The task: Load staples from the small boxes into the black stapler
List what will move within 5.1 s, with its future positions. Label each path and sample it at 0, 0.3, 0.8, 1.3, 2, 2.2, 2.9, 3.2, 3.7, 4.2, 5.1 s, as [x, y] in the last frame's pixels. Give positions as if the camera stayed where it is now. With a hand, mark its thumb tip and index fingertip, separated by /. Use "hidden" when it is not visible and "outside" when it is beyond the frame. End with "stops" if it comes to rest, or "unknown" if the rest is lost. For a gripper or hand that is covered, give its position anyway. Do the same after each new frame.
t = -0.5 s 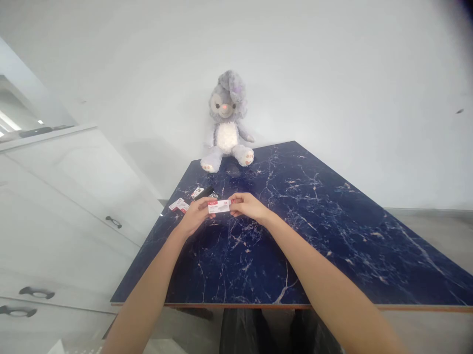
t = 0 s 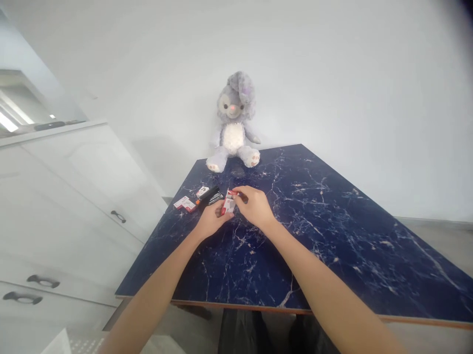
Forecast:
red and white staple box: [228, 205] [226, 206] [228, 210] [227, 204] [225, 203] [225, 203] [221, 208] [214, 201] [189, 201] stops
left hand: [234, 215]/[232, 202] [230, 216]/[230, 200] [231, 219]/[234, 204] [225, 212]/[228, 205] [226, 209]/[229, 203] [225, 207]/[229, 202] [217, 199]/[227, 206] [213, 199]/[214, 206] [182, 197]/[184, 199] [197, 200]/[195, 196] [188, 202]/[187, 198]
right hand: [235, 196]/[231, 193] [237, 198]/[233, 195] [237, 201]/[238, 204] [239, 195]/[237, 200] [236, 191]/[235, 202] [233, 195]/[230, 201] [229, 203]/[223, 201] [229, 206]/[225, 198] [219, 201]/[217, 184] [228, 196]/[223, 188] [242, 185]/[242, 182]

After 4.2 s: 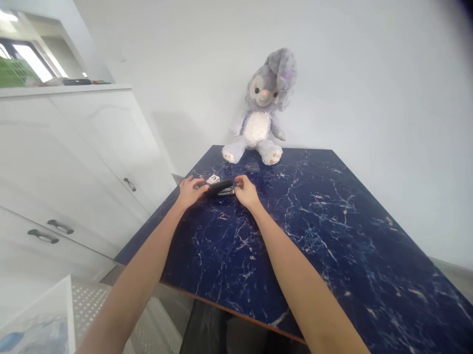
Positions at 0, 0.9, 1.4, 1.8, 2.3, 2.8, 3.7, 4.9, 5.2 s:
red and white staple box: [198, 187] [197, 186] [200, 189] [214, 183] [230, 195] [228, 194] [225, 194] [236, 196] [232, 197]
left hand: [207, 188]/[205, 182] [197, 187]/[196, 183] [200, 197]/[194, 188] [209, 185]/[208, 176] [222, 194]/[224, 187] [221, 193]/[220, 190] [219, 194]/[218, 191] [229, 202]/[232, 193] [229, 203]/[231, 194]
right hand: [239, 191]/[236, 181] [257, 182]/[257, 179] [255, 187]/[258, 181] [243, 200]/[240, 195] [244, 195]/[242, 192] [248, 194]/[248, 190] [246, 196]/[241, 192] [256, 193]/[256, 195] [244, 199]/[243, 191]

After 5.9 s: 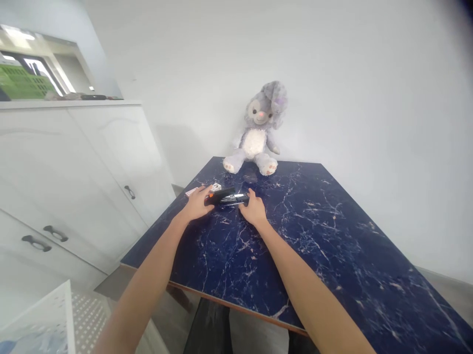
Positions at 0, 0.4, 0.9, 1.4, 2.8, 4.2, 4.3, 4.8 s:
red and white staple box: hidden hidden [205, 195] [214, 202] [218, 202] [241, 197] [241, 197] [245, 200]
red and white staple box: hidden hidden hidden [213, 209] hidden [253, 210] stops
red and white staple box: [191, 192] [191, 192] [191, 192] [191, 192] [191, 192] [195, 191] [196, 190] [204, 191]
left hand: [212, 204]/[212, 184] [216, 205]/[215, 187] [207, 202]/[207, 195] [214, 214]/[218, 199] [221, 212]/[220, 201] [199, 196]/[198, 190] [200, 196]/[200, 192] [206, 190]/[206, 187]
right hand: [241, 203]/[248, 188] [233, 209]/[240, 187] [231, 211]/[238, 191] [230, 211]/[236, 193] [233, 211]/[234, 195] [250, 211]/[249, 199] [246, 210]/[246, 197] [253, 206]/[248, 197]

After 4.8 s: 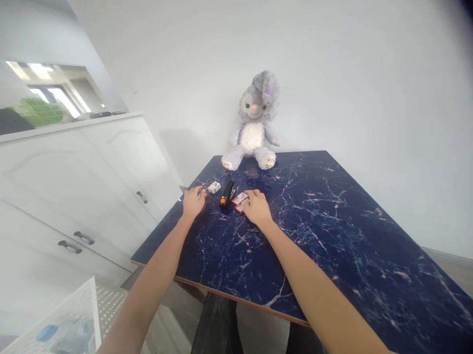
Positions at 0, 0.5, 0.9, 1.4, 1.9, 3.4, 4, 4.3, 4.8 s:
black stapler with orange button: [227, 194] [239, 200] [254, 213] [248, 216] stops
red and white staple box: [240, 198] [252, 232] [252, 232] [252, 232] [248, 234] [247, 211] [238, 202] [242, 204] [244, 207]
red and white staple box: [240, 206] [255, 246] stops
red and white staple box: [202, 192] [212, 198] [221, 204] [235, 213] [235, 213] hidden hidden hidden hidden
left hand: [204, 191]/[204, 189] [240, 205]/[243, 197] [247, 211]/[255, 200] [233, 200]/[241, 192] [229, 202]/[238, 203] [238, 205]/[243, 204] [230, 196]/[232, 195] [239, 205]/[236, 196] [241, 209]/[238, 198]
right hand: [248, 203]/[244, 194] [253, 207]/[250, 201] [265, 222]/[264, 217] [291, 212]/[290, 210] [250, 242]/[249, 237] [257, 219]/[254, 206] [260, 218]/[260, 205] [263, 216]/[263, 201] [261, 219]/[262, 215]

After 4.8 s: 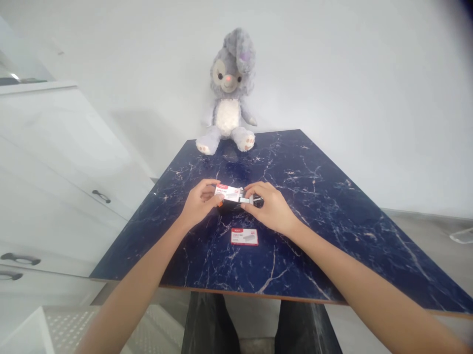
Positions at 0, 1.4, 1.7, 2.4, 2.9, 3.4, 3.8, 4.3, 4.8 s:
black stapler with orange button: [231, 206] [231, 206] [231, 206] [231, 206] [231, 206] [231, 206] [231, 206] [231, 206] [248, 196]
red and white staple box: [228, 193] [228, 192] [232, 194] [227, 186] [232, 195] [237, 199] [235, 195] [231, 198] [243, 221]
left hand: [224, 196]/[220, 184] [224, 193]/[221, 185] [226, 193]/[224, 190] [225, 194]/[216, 185] [231, 207]/[217, 198] [233, 212]/[216, 205] [234, 209]/[216, 204] [235, 208]/[218, 204] [237, 216]/[236, 211]
right hand: [247, 204]/[248, 200] [248, 195]/[246, 194] [251, 191]/[250, 189] [257, 185]/[251, 182] [256, 185]/[252, 184] [260, 187]/[257, 190] [257, 184]/[254, 185] [248, 198]/[241, 193] [266, 188]/[263, 182]

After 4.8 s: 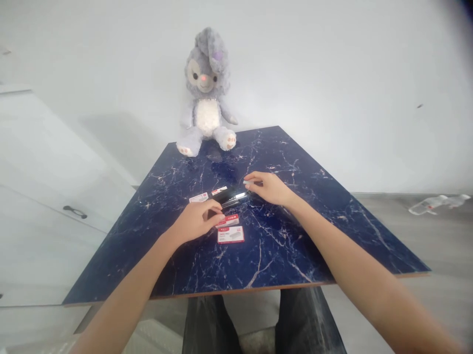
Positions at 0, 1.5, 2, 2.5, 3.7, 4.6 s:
black stapler with orange button: [230, 196] [216, 200] [218, 200] [218, 196] [228, 195] [228, 195]
red and white staple box: [228, 220] [226, 219] [226, 219] [226, 219] [228, 241] [209, 246]
red and white staple box: [198, 199] hidden hidden hidden [219, 204] [218, 206]
left hand: [221, 216]/[220, 211] [210, 213]/[210, 197] [209, 213]/[210, 193] [218, 214]/[217, 193] [218, 214]/[215, 213] [201, 194]/[201, 194]
right hand: [247, 185]/[244, 180] [244, 193]/[241, 193] [243, 199]/[240, 198] [237, 204]/[230, 194] [242, 257]/[223, 232] [217, 260]/[199, 230]

